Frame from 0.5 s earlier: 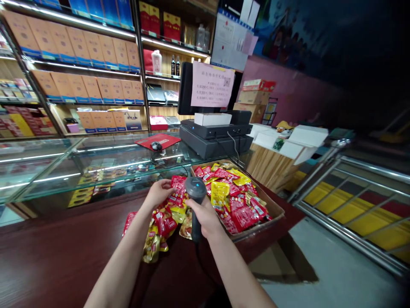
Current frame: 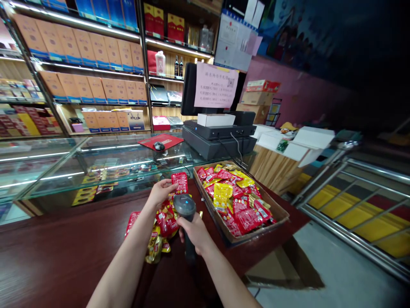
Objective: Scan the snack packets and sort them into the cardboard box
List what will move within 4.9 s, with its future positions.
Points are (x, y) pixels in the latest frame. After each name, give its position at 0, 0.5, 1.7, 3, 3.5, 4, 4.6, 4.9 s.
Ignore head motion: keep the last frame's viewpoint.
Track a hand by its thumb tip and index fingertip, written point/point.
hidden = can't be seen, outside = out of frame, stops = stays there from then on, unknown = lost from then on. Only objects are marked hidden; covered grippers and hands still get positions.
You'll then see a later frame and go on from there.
handheld barcode scanner: (186, 214) (186, 214) (201, 194) (235, 179) (208, 212) (207, 213) (210, 201) (200, 212)
gold foil snack packet: (190, 228) (190, 228) (190, 228) (190, 228) (190, 228) (190, 223) (189, 197) (180, 190)
left hand: (179, 184)/(175, 183) (180, 185)/(175, 184) (181, 184)/(181, 185) (192, 158)/(197, 170) (193, 202)/(191, 206) (199, 213)/(193, 219) (191, 195)/(190, 191) (180, 189)/(181, 184)
right hand: (178, 219)/(178, 222) (178, 220)/(179, 224) (192, 193)/(194, 190) (226, 174)/(226, 174) (197, 212)/(198, 207) (198, 210)/(197, 207) (198, 202)/(198, 195) (189, 214)/(192, 220)

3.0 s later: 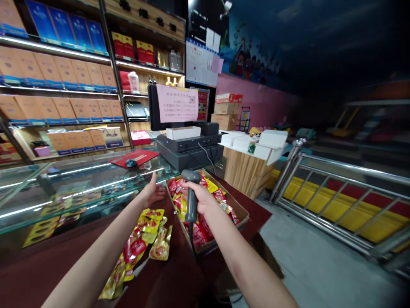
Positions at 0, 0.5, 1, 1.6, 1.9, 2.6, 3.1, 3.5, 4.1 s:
handheld barcode scanner: (192, 188) (168, 225) (168, 226) (164, 214) (158, 227) (148, 227) (149, 226) (159, 208) hidden
gold foil snack packet: (161, 244) (161, 244) (160, 240) (158, 211) (149, 206) (145, 201) (146, 202) (149, 203) (169, 191)
left hand: (156, 173)/(165, 183) (156, 217)/(156, 221) (163, 228)/(157, 235) (153, 211)/(155, 206) (144, 205)/(147, 200) (139, 200)/(141, 195) (140, 201)/(143, 196) (142, 202)/(146, 197) (149, 175)/(169, 183)
right hand: (183, 184)/(184, 185) (156, 227)/(159, 222) (158, 226)/(159, 222) (151, 218)/(154, 210) (146, 232)/(150, 237) (141, 235)/(142, 238) (141, 233)/(143, 236) (148, 211)/(152, 205) unknown

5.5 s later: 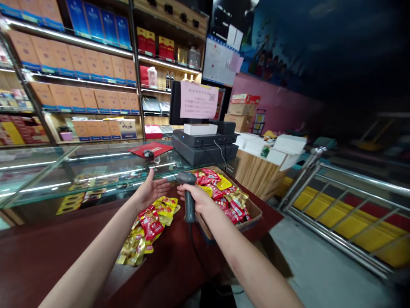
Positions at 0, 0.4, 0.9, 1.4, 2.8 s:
handheld barcode scanner: (188, 189) (169, 208) (172, 204) (178, 201) (168, 204)
red snack packet: (152, 225) (152, 225) (152, 219) (164, 189) (161, 178)
left hand: (153, 170)/(169, 181) (141, 192)/(147, 205) (160, 207)/(158, 212) (168, 190)/(168, 187) (162, 179)/(162, 179)
right hand: (180, 188)/(180, 188) (159, 208)/(161, 207) (164, 204)/(164, 201) (169, 202)/(170, 203) (161, 208)/(164, 212)

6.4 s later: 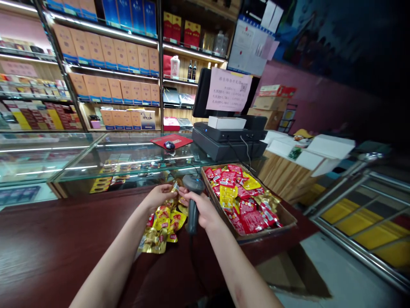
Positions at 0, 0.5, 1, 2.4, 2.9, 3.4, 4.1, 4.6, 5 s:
handheld barcode scanner: (193, 194) (205, 202) (205, 201) (296, 183) (252, 181) (197, 199) (180, 205) (204, 210) (198, 217)
gold foil snack packet: (177, 192) (191, 180) (193, 182) (259, 191) stops
yellow snack packet: hidden hidden hidden hidden hidden (164, 216) (163, 207) (184, 188) (186, 185)
left hand: (179, 194)/(179, 192) (193, 185)/(192, 179) (196, 189)/(196, 180) (246, 152)/(255, 168) (205, 152)/(217, 166) (156, 170)/(172, 182) (168, 196)/(169, 194) (188, 187)/(184, 183) (188, 186)/(184, 182)
right hand: (184, 196)/(184, 191) (195, 200)/(195, 204) (195, 203)/(196, 207) (285, 177)/(286, 176) (243, 178)/(243, 178) (189, 198)/(189, 197) (172, 205)/(173, 203) (194, 210)/(194, 210) (188, 221)/(192, 223)

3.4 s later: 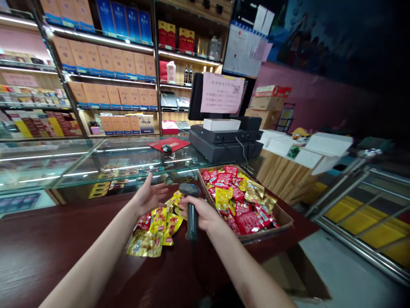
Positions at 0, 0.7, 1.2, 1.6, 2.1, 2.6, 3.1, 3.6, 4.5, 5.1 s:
handheld barcode scanner: (191, 201) (174, 208) (197, 211) (191, 219) (191, 219) (207, 201) (238, 180) (277, 177) (186, 204) (188, 204)
yellow snack packet: (158, 219) (157, 210) (179, 191) (180, 187) (181, 187) (188, 195) (212, 179) (244, 185) stops
left hand: (150, 174)/(167, 185) (162, 199)/(164, 197) (182, 189)/(179, 186) (182, 188)/(179, 184) (183, 187)/(180, 183) (187, 188)/(188, 188) (203, 157)/(217, 170) (229, 150)/(230, 165) (167, 181)/(173, 192) (177, 201)/(170, 200)
right hand: (182, 200)/(183, 200) (166, 207)/(167, 206) (187, 212)/(188, 212) (181, 223)/(185, 225) (181, 224)/(184, 226) (197, 202)/(198, 197) (228, 179)/(229, 178) (264, 172)/(267, 173) (178, 203)/(180, 204) (179, 205)/(179, 203)

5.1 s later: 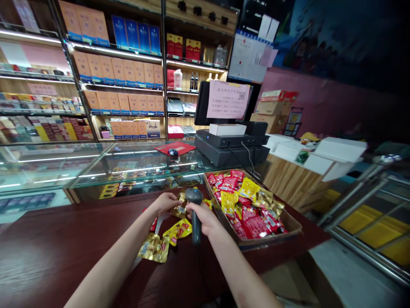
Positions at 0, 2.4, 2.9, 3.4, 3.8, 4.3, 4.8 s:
handheld barcode scanner: (195, 206) (275, 178) (255, 190) (208, 219) (202, 228) (204, 210) (201, 229)
gold foil snack packet: (181, 206) (248, 183) (247, 186) stops
yellow snack packet: (178, 231) (178, 231) (178, 231) (178, 231) (182, 227) (185, 216) (187, 196)
left hand: (184, 203)/(178, 202) (239, 156)/(237, 168) (220, 161)/(223, 174) (184, 188)/(189, 199) (186, 235)/(185, 229) (192, 209)/(191, 212) (190, 195)/(189, 195)
right hand: (186, 207)/(187, 205) (264, 176)/(263, 173) (245, 189)/(248, 190) (200, 219)/(199, 214) (192, 229)/(193, 225) (195, 209)/(196, 204) (190, 231)/(191, 234)

